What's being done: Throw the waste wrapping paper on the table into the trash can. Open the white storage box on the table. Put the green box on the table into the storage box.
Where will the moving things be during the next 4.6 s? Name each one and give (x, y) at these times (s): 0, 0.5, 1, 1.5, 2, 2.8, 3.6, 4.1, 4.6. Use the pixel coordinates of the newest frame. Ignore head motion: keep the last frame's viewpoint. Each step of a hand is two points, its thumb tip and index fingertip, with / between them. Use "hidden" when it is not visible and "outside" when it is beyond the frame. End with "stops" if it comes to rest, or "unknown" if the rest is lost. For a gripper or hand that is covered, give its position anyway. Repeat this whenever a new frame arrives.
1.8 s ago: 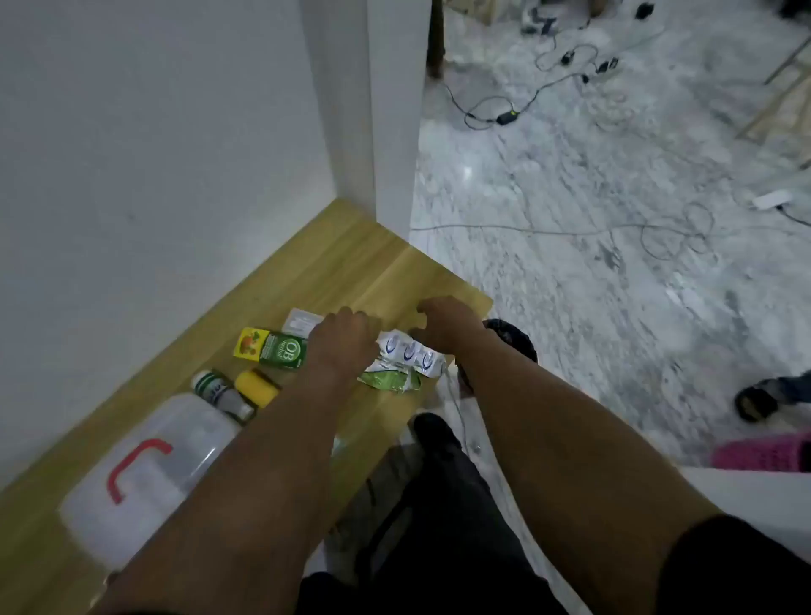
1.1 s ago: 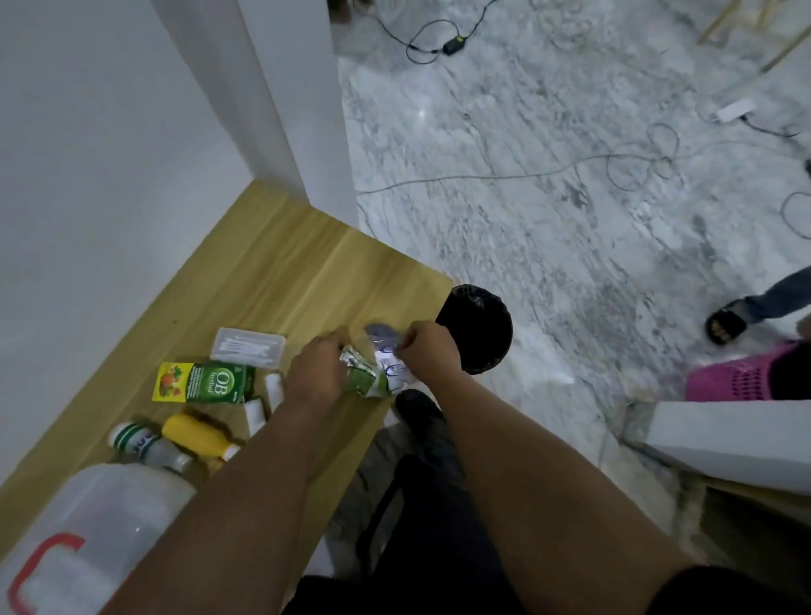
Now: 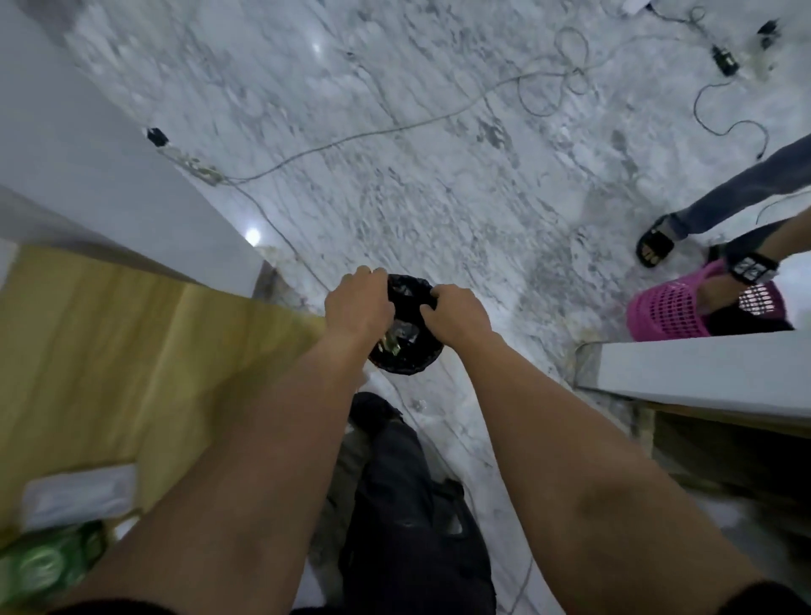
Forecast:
green and yellow carton: (48, 564) (48, 564) (48, 564) (48, 564) (48, 564) (48, 564) (48, 564) (24, 588) outside
left hand: (387, 298)/(379, 281) outside outside outside outside outside outside outside outside
right hand: (425, 307)/(432, 309) (69, 390)/(112, 300) outside outside outside outside outside outside/(29, 608) outside

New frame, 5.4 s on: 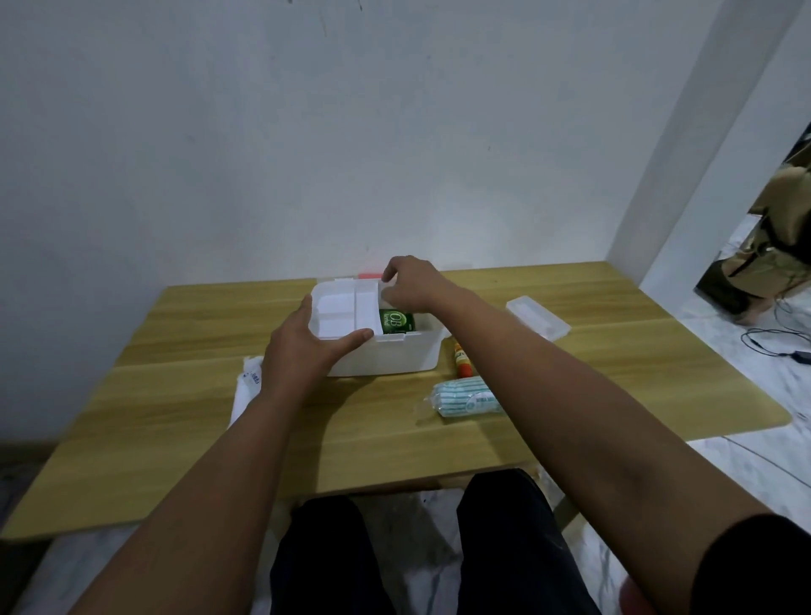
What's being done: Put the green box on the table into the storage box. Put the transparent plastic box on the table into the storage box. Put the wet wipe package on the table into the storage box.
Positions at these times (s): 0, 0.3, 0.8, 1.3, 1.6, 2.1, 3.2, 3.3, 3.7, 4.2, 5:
small transparent plastic box: (537, 318) (537, 318) (537, 318) (530, 314) (527, 310) (413, 290) hidden hidden hidden hidden hidden
teal striped wet wipe package: (464, 398) (464, 398) (464, 398) (464, 398) (464, 398) (464, 398) (464, 398) (464, 398) (464, 398) (464, 398) (503, 423)
right hand: (387, 293)/(387, 279) (372, 299)/(378, 278) (401, 262)/(397, 260) (546, 320)/(547, 318) (537, 327)/(548, 313) (437, 299)/(426, 275) (364, 304)/(369, 304) (368, 299)/(373, 296) (451, 268)/(446, 267) (468, 329)/(481, 326) (467, 402)/(460, 371)

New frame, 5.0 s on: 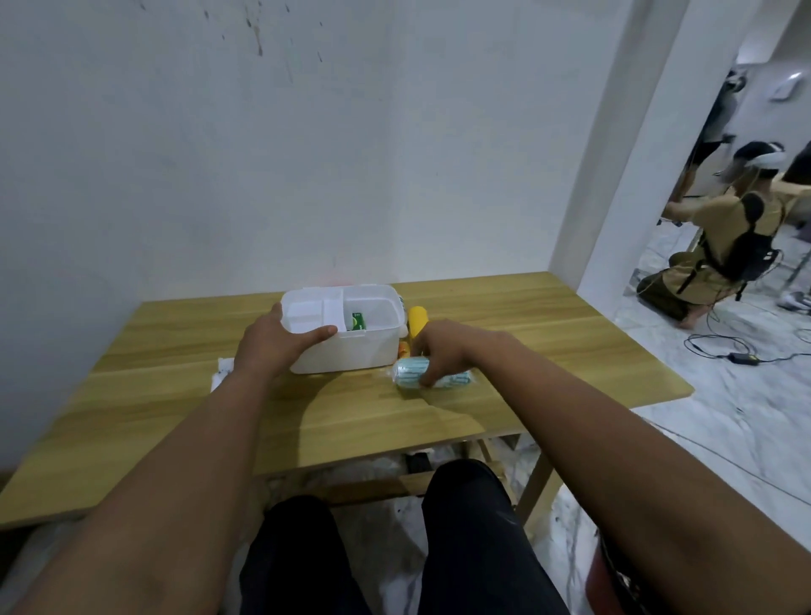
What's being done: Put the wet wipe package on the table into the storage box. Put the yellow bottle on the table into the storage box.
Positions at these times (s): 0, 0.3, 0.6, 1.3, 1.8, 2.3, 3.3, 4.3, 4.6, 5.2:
teal striped wet wipe package: (431, 373) (418, 294) (374, 318) (369, 327) (365, 327) hidden hidden hidden hidden hidden
yellow bottle with white cap: (418, 321) (418, 321) (418, 321) (418, 321) (418, 321) (418, 321) (418, 321) (416, 320) (424, 305) (366, 278)
right hand: (421, 386)/(415, 361) (407, 301)/(402, 276) (377, 324)/(367, 305) (361, 330)/(354, 317) (344, 306)/(357, 314) (325, 300)/(346, 308) (305, 315)/(322, 301) (425, 344)/(426, 340) (446, 303)/(450, 299) (377, 255)/(368, 249)

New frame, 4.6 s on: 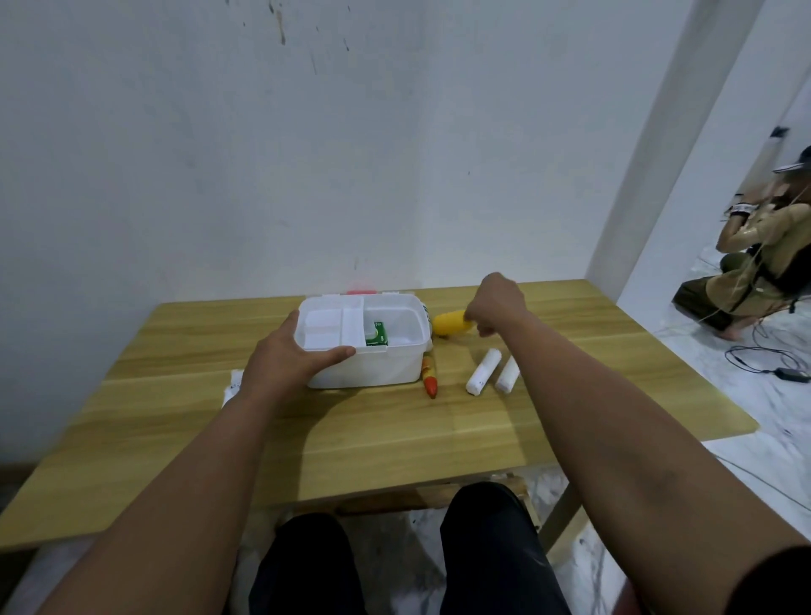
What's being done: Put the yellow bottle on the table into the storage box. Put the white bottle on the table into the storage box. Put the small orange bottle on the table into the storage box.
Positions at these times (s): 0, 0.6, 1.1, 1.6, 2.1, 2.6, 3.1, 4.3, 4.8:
yellow bottle with white cap: (454, 323) (391, 292) (394, 321) stops
white bottle with green label: hidden hidden hidden (433, 324) (439, 311) (416, 281) (407, 325) stops
small orange bottle with red cap: (430, 377) (430, 377) (430, 377) (430, 377) (430, 377) (430, 377) (430, 377) hidden (385, 299)
right hand: (476, 316)/(481, 312) (403, 263)/(393, 256) (391, 304)/(391, 287) (433, 333)/(442, 332) (450, 311)/(459, 308) (413, 257)/(420, 242) (404, 323)/(405, 303) (453, 341)/(453, 335) (384, 305)/(400, 287)

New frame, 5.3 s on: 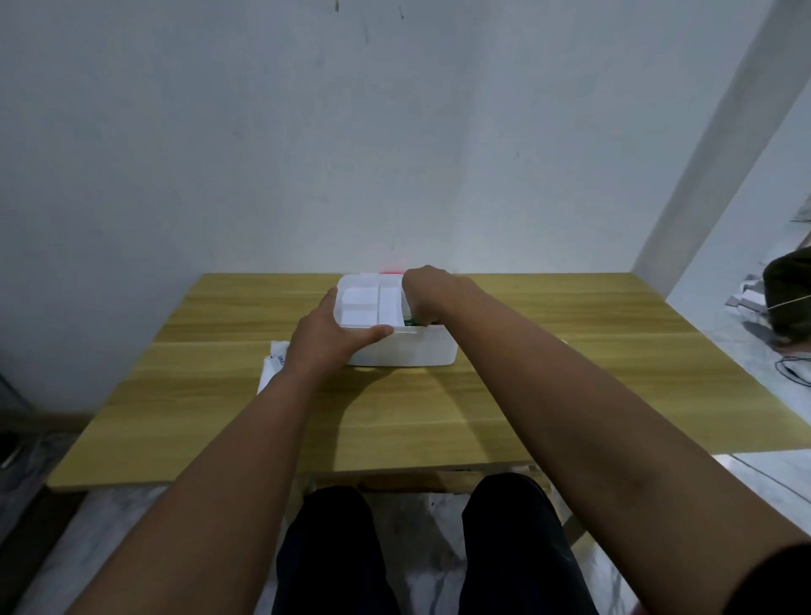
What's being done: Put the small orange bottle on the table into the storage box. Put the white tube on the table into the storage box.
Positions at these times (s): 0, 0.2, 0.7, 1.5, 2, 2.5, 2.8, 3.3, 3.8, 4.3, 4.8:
small orange bottle with red cap: (427, 297) (427, 304) (427, 323) stops
pair of white tube-shaped rolls: (532, 367) (532, 367) (532, 367) (531, 364) (478, 272) (464, 300) (441, 311) (434, 313) hidden hidden hidden
right hand: (425, 308)/(422, 302) (417, 310)/(415, 302) (504, 271)/(503, 278) (513, 348)/(527, 344) (463, 261)/(467, 258) (440, 292)/(458, 280) (437, 312)/(449, 303) (419, 282)/(420, 271) (422, 294)/(413, 269) (428, 306)/(434, 305) (431, 320)/(465, 271)

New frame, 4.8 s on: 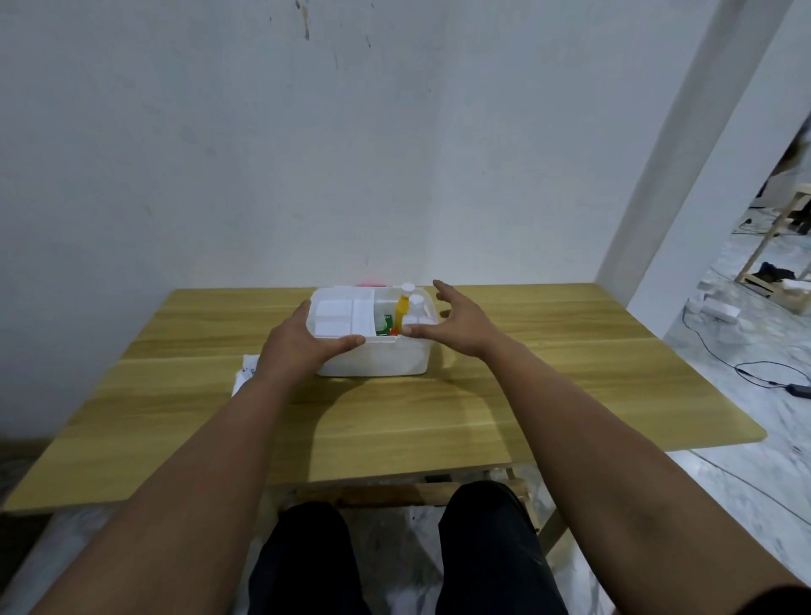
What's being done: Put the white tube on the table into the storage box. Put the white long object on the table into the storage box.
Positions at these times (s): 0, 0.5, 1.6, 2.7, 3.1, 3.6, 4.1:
white wrapped roll with printed label: (250, 364) hidden (250, 384) (239, 381) (230, 352) (336, 295) (341, 296)
left hand: (363, 336)/(325, 300) (335, 313)/(307, 293) (259, 363)/(249, 354) (255, 386)/(244, 375) (229, 364)/(225, 352) (331, 302)/(331, 294) (329, 296)/(340, 289)

